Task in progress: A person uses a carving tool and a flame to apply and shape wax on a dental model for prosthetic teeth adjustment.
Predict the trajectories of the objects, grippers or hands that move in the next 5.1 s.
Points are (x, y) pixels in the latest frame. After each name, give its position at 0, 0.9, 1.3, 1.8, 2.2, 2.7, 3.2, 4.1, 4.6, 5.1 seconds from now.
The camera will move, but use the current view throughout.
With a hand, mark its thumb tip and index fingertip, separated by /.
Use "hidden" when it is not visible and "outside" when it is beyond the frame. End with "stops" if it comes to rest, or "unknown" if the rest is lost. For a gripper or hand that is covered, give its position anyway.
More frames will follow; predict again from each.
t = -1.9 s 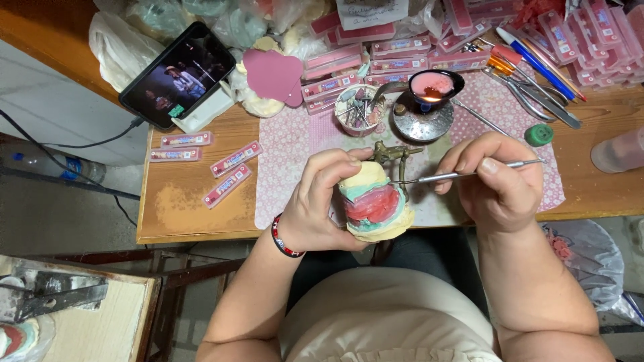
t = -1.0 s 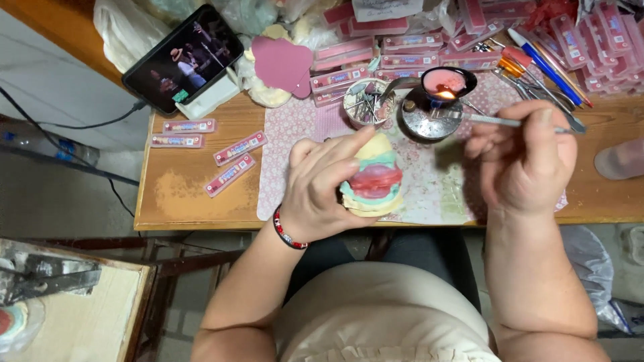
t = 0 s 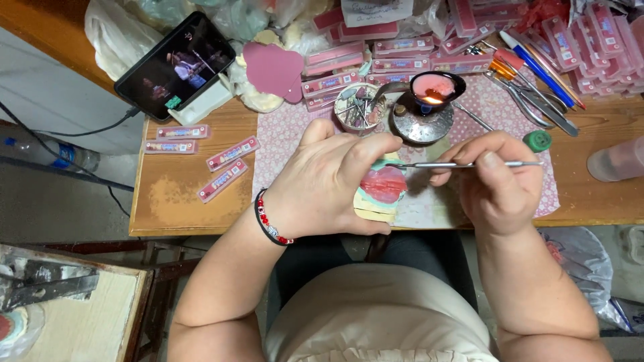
dental model with red wax on a hinged articulator: (381, 188) (383, 182) (381, 184) (378, 180) (367, 184) (368, 186) (367, 186) (377, 187) (377, 195) (379, 195)
metal wax spatula with a spoon tip: (465, 165) (475, 138) (468, 155) (478, 165) (503, 111) (453, 177) (460, 198) (503, 108) (442, 163) (442, 173)
left hand: (392, 236)/(391, 143) (395, 231)/(397, 139) (393, 231)/(393, 143) (396, 229)/(382, 142) (391, 234)/(360, 153) (391, 231)/(363, 162) (389, 233)/(362, 159) (393, 241)/(380, 153) (373, 246)/(394, 158) (374, 250)/(398, 154)
right hand: (480, 158)/(462, 160) (498, 127)/(472, 138) (483, 149)/(465, 155) (499, 164)/(477, 165) (511, 99)/(492, 103) (474, 181)/(454, 179) (473, 203)/(456, 198) (518, 98)/(502, 103) (441, 160)/(426, 164) (444, 171)/(430, 173)

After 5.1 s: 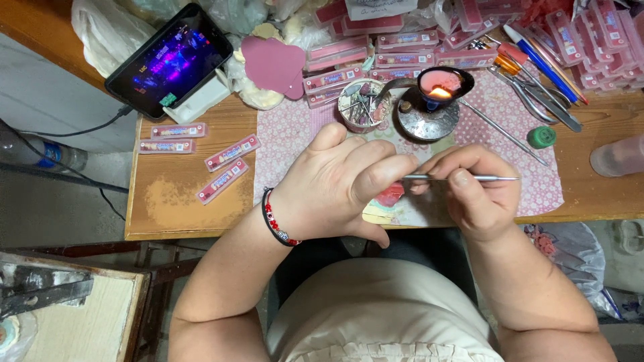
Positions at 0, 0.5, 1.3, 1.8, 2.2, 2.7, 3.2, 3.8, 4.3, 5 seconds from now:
dental model with red wax on a hinged articulator: (386, 198) (375, 191) (375, 200) (368, 192) (324, 165) (317, 172) stops
metal wax spatula with a spoon tip: (458, 178) (533, 111) (464, 180) (538, 119) (511, 130) (484, 141) stops
left hand: (381, 252)/(408, 157) (390, 248)/(390, 156) (395, 246)/(369, 170) (389, 243)/(342, 172) (346, 207)/(282, 149) (334, 196)/(292, 142) stops
right hand: (454, 174)/(439, 175) (543, 98)/(528, 103) (485, 171)/(462, 175) (546, 111)/(535, 109) (504, 146)/(506, 131) (447, 158)/(447, 157) (392, 163)/(389, 158) (394, 166)/(387, 163) (396, 159)/(394, 157) (502, 108)/(535, 118)

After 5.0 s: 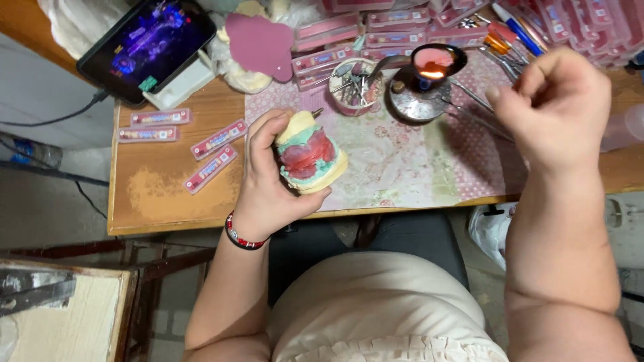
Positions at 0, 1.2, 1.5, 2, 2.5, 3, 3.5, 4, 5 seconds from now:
dental model with red wax on a hinged articulator: (310, 154) (312, 153) (314, 154) (315, 155) (316, 157) (315, 155) (315, 148) (313, 148) (330, 159)
round metal alcohol burner: (419, 97) (419, 97) (422, 96) (430, 119) (428, 119) (427, 121) (421, 117) stops
left hand: (328, 181)/(287, 120) (330, 181)/(286, 120) (329, 187)/(286, 117) (331, 187)/(286, 118) (329, 185)/(286, 124) (329, 185)/(288, 123) (329, 178)/(292, 117) (335, 185)/(291, 113) (347, 196)/(313, 114)
right hand: (495, 85)/(527, 94) (484, 87)/(492, 47) (407, 132)/(441, 70) (425, 157)/(447, 89) (436, 169)/(479, 94) (415, 161)/(451, 95) (482, 158)/(497, 115) (518, 141)/(493, 146) (355, 192)/(371, 174)

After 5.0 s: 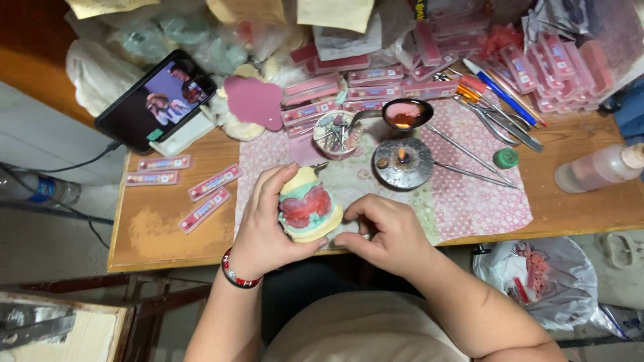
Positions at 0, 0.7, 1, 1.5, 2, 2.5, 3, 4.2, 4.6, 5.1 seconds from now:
metal wax spatula with a spoon tip: (475, 176) (475, 176) (475, 176) (475, 176) (475, 176) (475, 176) (475, 176) (470, 164) (465, 173) (465, 173)
long thin metal carving tool: (471, 156) (471, 156) (471, 156) (471, 156) (471, 156) (471, 156) (471, 156) (471, 156) (472, 146) (532, 159)
left hand: (328, 238)/(294, 165) (329, 236)/(297, 168) (328, 240)/(297, 168) (328, 243)/(296, 167) (322, 259)/(295, 162) (292, 203)/(313, 149) (260, 228)/(287, 159) (248, 233)/(273, 158) (245, 233)/(271, 159) (309, 268)/(298, 164)
right hand: (334, 235)/(350, 217) (329, 231)/(350, 213) (328, 230)/(350, 213) (329, 230)/(350, 211) (318, 244)/(330, 192) (315, 234)/(331, 195) (481, 162)/(480, 152) (481, 171)/(480, 167) (495, 170)/(502, 156) (492, 183)/(492, 182)

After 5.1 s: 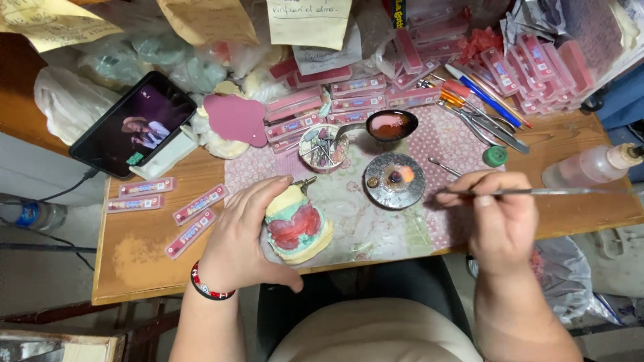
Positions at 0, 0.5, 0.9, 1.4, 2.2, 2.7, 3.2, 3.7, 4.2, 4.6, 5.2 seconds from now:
dental model with red wax on a hinged articulator: (297, 224) (292, 224) (288, 225) (289, 225) (286, 226) (277, 227) (275, 223) (280, 218) (283, 212) stops
long thin metal carving tool: (521, 191) (384, 231) (356, 246) (339, 255) (331, 285) (337, 279) (390, 255) (464, 148) (440, 173) stops
left hand: (303, 289)/(285, 183) (302, 268)/(285, 185) (303, 268)/(284, 187) (305, 261)/(284, 189) (304, 263)/(284, 187) (282, 258)/(279, 180) (247, 205)/(274, 168) (277, 215)/(262, 159) (275, 199)/(257, 155) stops
right hand: (483, 193)/(482, 191) (359, 228)/(369, 222) (336, 236)/(353, 232) (327, 243)/(338, 238) (312, 250)/(323, 251) (320, 246)/(323, 247) (363, 234)/(378, 225) (480, 165)/(492, 158) (326, 228)/(320, 217) (320, 222)/(318, 221) (431, 121)/(417, 108)

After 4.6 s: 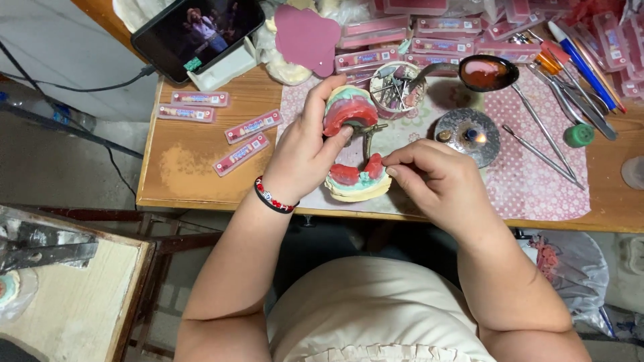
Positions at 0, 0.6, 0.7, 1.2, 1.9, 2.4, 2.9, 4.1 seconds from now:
dental model with red wax on a hinged articulator: (356, 145) (358, 148) (362, 146) (368, 152) (360, 150) (366, 159) (363, 161) (372, 187)
left hand: (349, 130)/(344, 79) (349, 132)/(340, 80) (351, 135)/(342, 79) (348, 143)/(344, 92) (356, 141)/(348, 101) (346, 144)/(346, 98) (346, 149)/(348, 103) (365, 160)/(379, 137)
right hand: (390, 165)/(388, 164) (541, 76)/(530, 58) (550, 69)/(535, 50) (422, 145)/(439, 148) (360, 151)/(370, 170) (508, 117)/(524, 126) (527, 63)/(524, 47) (371, 236)/(401, 158)

